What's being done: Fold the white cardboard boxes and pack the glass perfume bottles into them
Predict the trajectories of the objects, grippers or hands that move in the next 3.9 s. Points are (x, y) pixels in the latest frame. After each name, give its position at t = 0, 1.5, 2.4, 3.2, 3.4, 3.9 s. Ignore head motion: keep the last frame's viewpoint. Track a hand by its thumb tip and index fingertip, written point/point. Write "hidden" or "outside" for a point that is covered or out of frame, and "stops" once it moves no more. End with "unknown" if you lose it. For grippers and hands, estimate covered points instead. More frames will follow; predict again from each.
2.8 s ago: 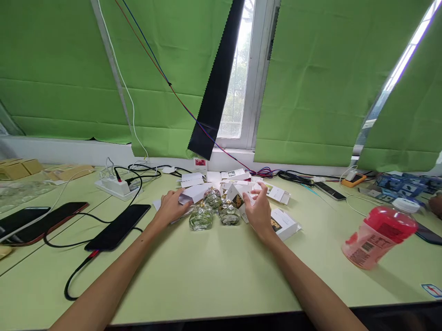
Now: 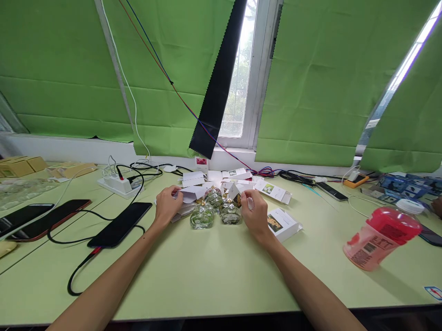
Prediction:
plain white cardboard box: (193, 193) (192, 194) (192, 193) (191, 191) (189, 188) (206, 188)

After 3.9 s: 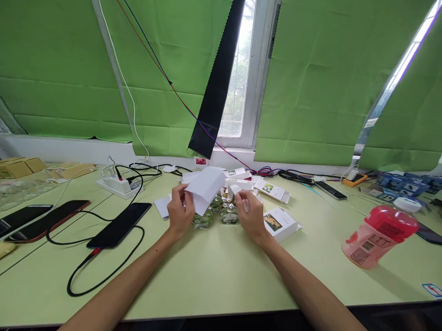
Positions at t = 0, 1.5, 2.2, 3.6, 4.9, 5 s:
plain white cardboard box: (205, 188) (227, 194) (219, 194) (216, 201) stops
left hand: (188, 192)/(187, 186) (219, 214)/(221, 194) (218, 208)/(205, 184) (219, 210)/(211, 186) stops
right hand: (238, 196)/(235, 196) (232, 201)/(240, 180) (226, 209)/(227, 189) (220, 221)/(218, 200) stops

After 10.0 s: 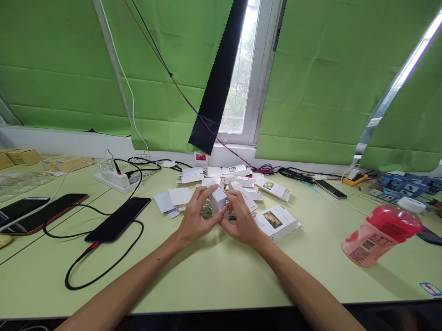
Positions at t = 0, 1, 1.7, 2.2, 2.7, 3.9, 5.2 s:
right hand: (221, 216)/(220, 197) (220, 218)/(221, 193) (220, 218)/(222, 193) (221, 217)/(221, 193) (221, 217)/(221, 193) (221, 215)/(220, 198) (222, 215)/(227, 211)

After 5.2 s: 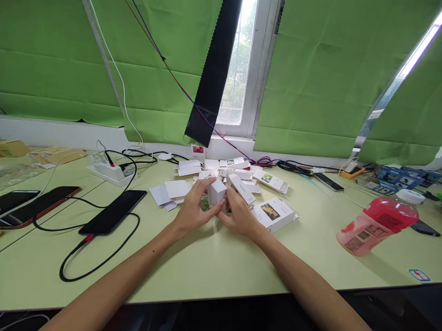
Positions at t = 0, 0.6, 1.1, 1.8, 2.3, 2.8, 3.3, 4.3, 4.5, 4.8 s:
right hand: (218, 208)/(224, 204) (219, 208)/(224, 206) (219, 208)/(224, 206) (218, 209)/(224, 206) (218, 210)/(225, 205) (218, 210)/(224, 206) (217, 207)/(217, 190) (211, 216)/(214, 186) (212, 218)/(216, 187) (212, 219)/(220, 187)

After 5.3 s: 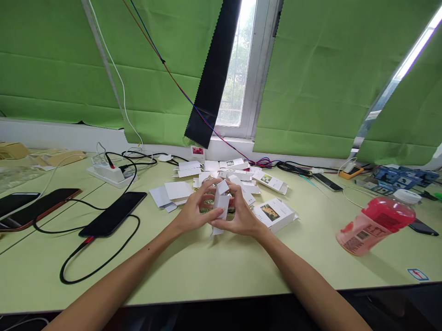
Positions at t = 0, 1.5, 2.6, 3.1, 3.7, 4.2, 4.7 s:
left hand: (222, 208)/(221, 180) (218, 201)/(222, 182) (215, 195)/(219, 177) stops
right hand: (210, 222)/(222, 192) (214, 212)/(225, 192) (217, 203)/(221, 183) stops

